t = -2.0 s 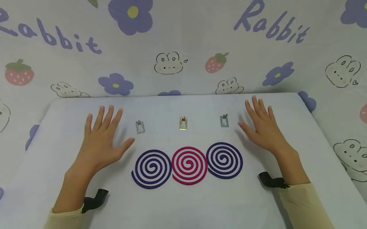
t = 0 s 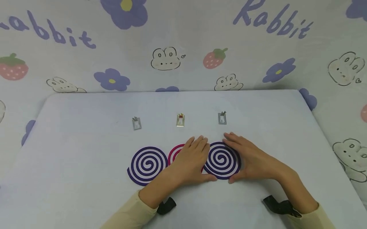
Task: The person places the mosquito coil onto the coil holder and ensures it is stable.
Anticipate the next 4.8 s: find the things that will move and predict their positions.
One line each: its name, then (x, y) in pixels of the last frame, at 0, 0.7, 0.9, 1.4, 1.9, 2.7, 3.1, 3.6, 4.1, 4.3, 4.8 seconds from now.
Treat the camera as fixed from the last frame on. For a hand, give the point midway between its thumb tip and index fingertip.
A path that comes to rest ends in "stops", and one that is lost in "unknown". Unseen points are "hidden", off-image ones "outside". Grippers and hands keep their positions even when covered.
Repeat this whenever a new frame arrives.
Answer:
purple mosquito coil: (221, 160) (225, 155) (227, 146) (225, 123) (228, 110) stops
left hand: (214, 157) (218, 152) (219, 142) (214, 119) (217, 106) stops
right hand: (224, 156) (227, 150) (229, 144) (227, 123) (230, 101) stops

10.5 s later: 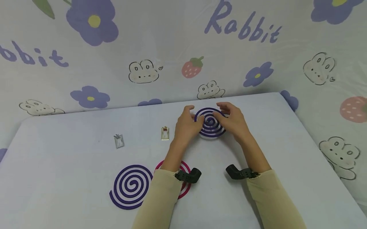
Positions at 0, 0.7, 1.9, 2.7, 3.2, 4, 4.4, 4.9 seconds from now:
pink mosquito coil: (173, 179) (173, 179) (173, 179) (173, 179) (173, 176) (171, 166) (170, 159) (166, 143)
left hand: (200, 111) (185, 123) (166, 167) (169, 172) (168, 172) (168, 164) (166, 157) (162, 144)
right hand: (216, 110) (203, 111) (178, 163) (179, 171) (179, 171) (178, 162) (175, 155) (172, 141)

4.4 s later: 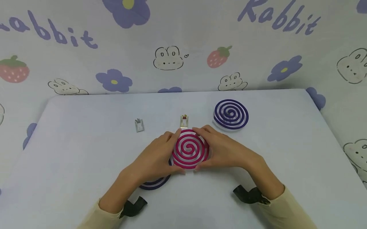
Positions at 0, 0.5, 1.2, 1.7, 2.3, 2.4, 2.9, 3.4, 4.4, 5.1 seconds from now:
pink mosquito coil: (190, 149) (188, 133) (186, 113) (185, 110) (185, 111) (185, 112) (185, 113) (185, 115) stops
left hand: (186, 146) (183, 134) (184, 114) (184, 112) (184, 111) (182, 110) (179, 107) (181, 108) stops
right hand: (195, 145) (194, 131) (192, 113) (193, 105) (193, 103) (192, 104) (192, 103) (190, 105) stops

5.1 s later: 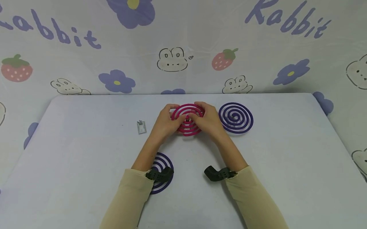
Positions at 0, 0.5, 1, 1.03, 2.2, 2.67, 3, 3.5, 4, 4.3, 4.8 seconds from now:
left hand: (185, 112) (186, 112) (186, 113) (186, 113) (186, 112) (186, 112) (185, 111) (186, 112) (180, 110) (178, 115) (161, 137)
right hand: (195, 109) (195, 110) (195, 110) (195, 110) (195, 110) (196, 110) (195, 109) (194, 107) (191, 107) (187, 107) (170, 125)

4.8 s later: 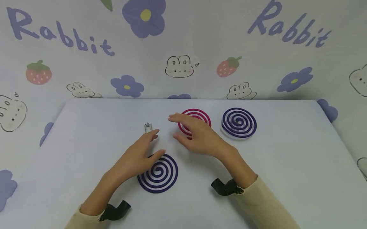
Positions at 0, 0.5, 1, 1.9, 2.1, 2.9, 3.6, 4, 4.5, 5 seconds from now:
purple mosquito coil: (158, 172) (158, 172) (158, 172) (158, 172) (158, 172) (158, 173) (159, 172) (154, 163) (147, 143) (144, 121)
left hand: (167, 139) (158, 160) (158, 167) (159, 169) (159, 168) (159, 168) (161, 167) (157, 160) (150, 144) (147, 123)
right hand: (176, 127) (168, 153) (168, 162) (168, 167) (168, 167) (167, 166) (166, 167) (163, 158) (158, 140) (155, 121)

